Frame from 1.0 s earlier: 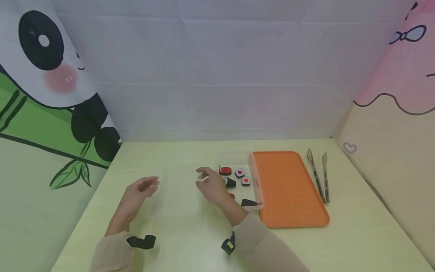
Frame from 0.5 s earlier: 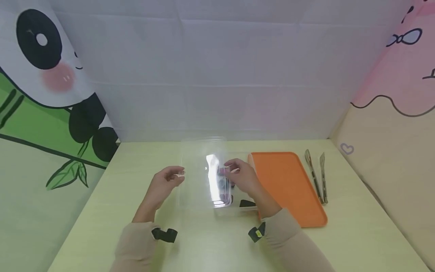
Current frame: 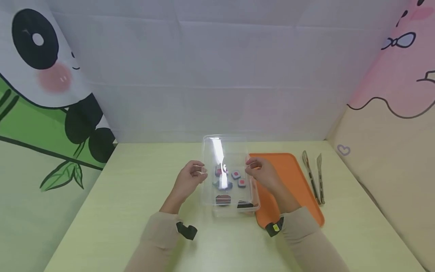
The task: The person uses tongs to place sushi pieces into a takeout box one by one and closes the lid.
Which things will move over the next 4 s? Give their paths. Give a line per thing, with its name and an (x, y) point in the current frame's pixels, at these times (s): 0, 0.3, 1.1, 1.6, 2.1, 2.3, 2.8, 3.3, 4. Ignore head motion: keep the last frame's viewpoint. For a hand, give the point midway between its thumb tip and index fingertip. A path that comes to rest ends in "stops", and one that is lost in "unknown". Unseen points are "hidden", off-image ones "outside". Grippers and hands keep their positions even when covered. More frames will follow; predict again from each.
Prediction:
clear plastic box lid: (226, 169) (232, 160) (239, 164) (235, 171) (234, 179) (234, 181) (234, 182) (234, 182) hidden
left hand: (199, 169) (206, 161) (207, 155) (206, 164) (206, 170) (207, 172) (210, 179) (209, 178) unknown
right hand: (240, 167) (248, 158) (251, 154) (246, 163) (247, 172) stops

